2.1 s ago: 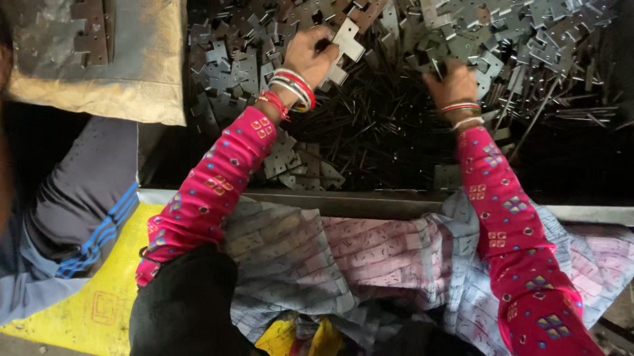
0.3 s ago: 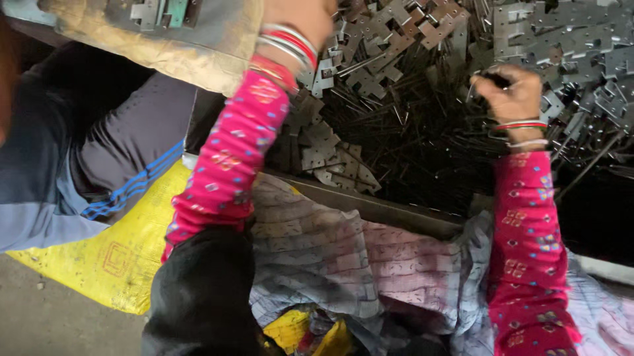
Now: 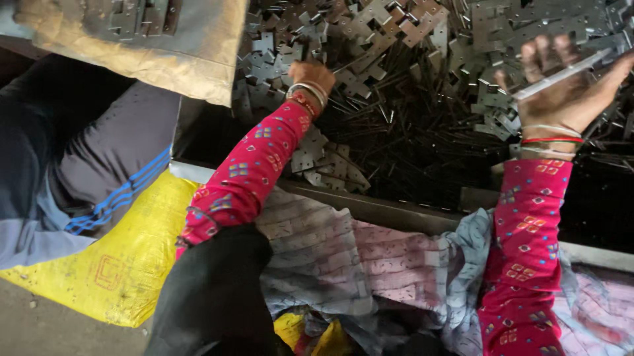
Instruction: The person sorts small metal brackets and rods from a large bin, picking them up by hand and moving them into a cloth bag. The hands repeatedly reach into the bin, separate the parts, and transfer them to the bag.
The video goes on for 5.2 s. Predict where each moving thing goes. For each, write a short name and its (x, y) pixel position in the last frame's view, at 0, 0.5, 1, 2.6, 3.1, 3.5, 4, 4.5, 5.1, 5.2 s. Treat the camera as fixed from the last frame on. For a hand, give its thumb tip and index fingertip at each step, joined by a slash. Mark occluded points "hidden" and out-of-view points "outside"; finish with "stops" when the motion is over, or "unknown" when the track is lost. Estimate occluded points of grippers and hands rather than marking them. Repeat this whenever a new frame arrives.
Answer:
grey notched hinge plate: (567, 72) (453, 93) (522, 70) hidden hidden hidden hidden hidden hidden hidden
grey notched hinge plate: hidden hidden hidden (464, 114) (449, 130) (505, 117) (497, 109) (463, 87) (414, 97) (407, 93)
silver notched hinge plate: hidden hidden hidden hidden hidden hidden hidden (372, 61) (409, 98) (404, 95)
left hand: (321, 83)/(320, 81) (314, 76)/(312, 71) (333, 15)/(337, 14) (289, 33)/(289, 25) unknown
right hand: (625, 55)/(563, 53) (441, 112)/(462, 103) (495, 70)/(503, 71) (479, 111)/(479, 109) (462, 119)/(462, 120) (542, 100)/(530, 104) (472, 103)/(477, 105) (445, 98)/(449, 91) (423, 115)/(422, 105) (427, 126)/(435, 114)

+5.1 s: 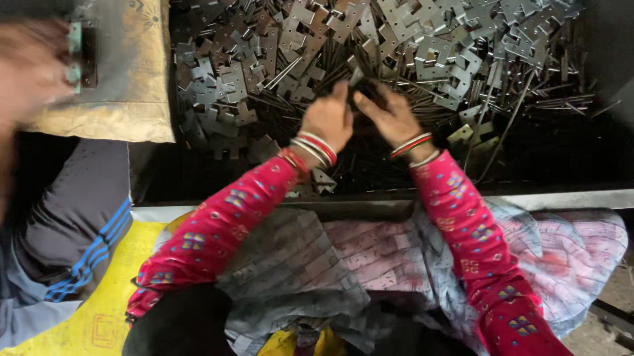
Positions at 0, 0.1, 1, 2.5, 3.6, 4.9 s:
dark notched hinge plate: hidden hidden (441, 88) (429, 88) (380, 96) hidden
steel notched hinge plate: hidden hidden hidden (287, 42) (374, 99) hidden
left hand: (348, 113)/(345, 82) (335, 104)/(332, 76) unknown
right hand: (368, 97)/(367, 86) (376, 107)/(384, 92) (436, 79)/(445, 70) (435, 60)/(417, 62) (390, 70)/(375, 68) (400, 76)/(426, 58)

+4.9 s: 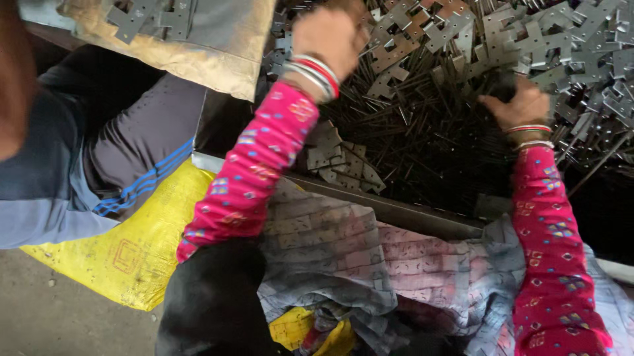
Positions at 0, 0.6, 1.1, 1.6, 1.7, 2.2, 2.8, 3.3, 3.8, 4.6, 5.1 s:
grey notched hinge plate: (503, 87) (592, 74) (468, 90) (522, 107) (495, 95) hidden hidden hidden hidden hidden hidden
brownish notched hinge plate: hidden (395, 69) (411, 56) (432, 68) (434, 87) hidden hidden hidden hidden hidden hidden
grey notched hinge plate: hidden hidden hidden hidden hidden (503, 84) (505, 83) (582, 73) (463, 84) (453, 70) hidden
brownish notched hinge plate: hidden hidden hidden hidden hidden hidden hidden (390, 47) (404, 33) (450, 73) hidden
left hand: (352, 33)/(345, 35) (389, 84)/(396, 76) (403, 44)/(399, 33) (438, 37)/(434, 43) (450, 63)/(438, 69) (325, 11)/outside (379, 50)/(376, 45) (379, 60)/(383, 48) (392, 32)/(389, 28) (449, 89)/(443, 78) unknown
right hand: (484, 101)/(517, 90) (592, 83)/(584, 69) (458, 100)/(475, 96) (533, 84)/(519, 82) (501, 87)/(484, 87) (486, 92)/(514, 76) (489, 100)/(519, 87) (616, 67)/(598, 60) (459, 94)/(475, 87) (484, 84)/(476, 94) (491, 118)/(513, 105)

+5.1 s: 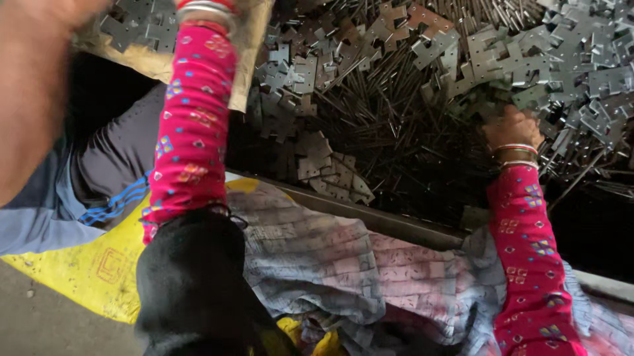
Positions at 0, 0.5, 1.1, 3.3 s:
grey notched hinge plate: hidden (499, 103) (529, 102) hidden
right hand: (483, 130)/(504, 118) (483, 112)/(503, 100) (509, 98)/(515, 95) (486, 111)/(501, 104)

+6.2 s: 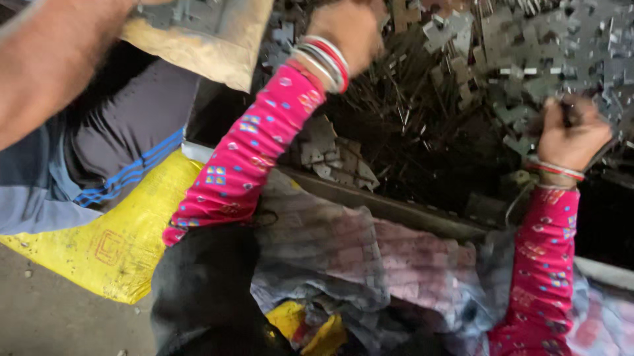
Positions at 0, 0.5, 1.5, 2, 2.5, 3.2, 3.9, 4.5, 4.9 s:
grey notched hinge plate: (569, 113) (629, 124) (551, 107) (415, 60) hidden hidden hidden hidden hidden
silver notched hinge plate: hidden hidden (420, 74) (409, 62) hidden hidden hidden hidden hidden
grey notched hinge plate: hidden hidden hidden hidden hidden hidden (501, 135) (564, 115) (486, 100)
right hand: (557, 112)/(562, 108) outside (526, 103)/(521, 98) (450, 131)/(456, 120) (507, 162)/(524, 146) outside (509, 121)/(517, 124) (559, 107)/(551, 103) (479, 110)/(493, 99)

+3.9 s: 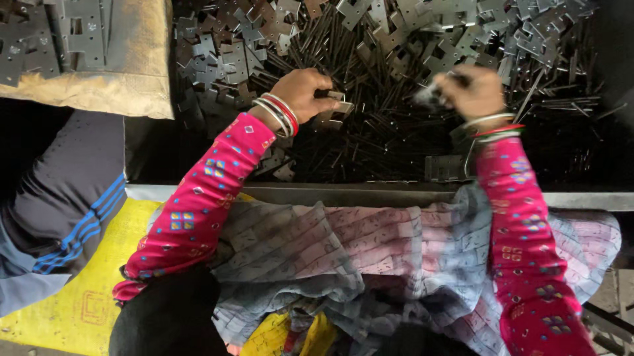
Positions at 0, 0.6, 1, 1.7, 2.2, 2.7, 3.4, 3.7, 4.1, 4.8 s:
brownish notched hinge plate: (333, 110) (336, 105) (338, 103) (346, 69) hidden hidden hidden hidden hidden hidden
grey notched hinge plate: (436, 91) (484, 57) (416, 58) (352, 67) hidden hidden hidden hidden hidden hidden
silver notched hinge plate: hidden hidden hidden hidden hidden hidden (349, 83) (313, 83) (316, 97) (324, 71)
dark notched hinge plate: hidden hidden hidden hidden hidden hidden hidden (433, 60) (413, 57) (370, 95)
left hand: (340, 102)/(333, 86) (347, 93)/(342, 94) (344, 83)/(341, 90) (336, 94)/(333, 69) unknown
right hand: (439, 75)/(448, 76) (477, 51)/(469, 48) (412, 70)/(423, 56) (370, 74)/(376, 68) (411, 62)/(431, 48) (411, 70)/(430, 46) (395, 62)/(400, 51) (437, 59)/(464, 54) (407, 68)/(421, 52) (373, 101)/(375, 85)

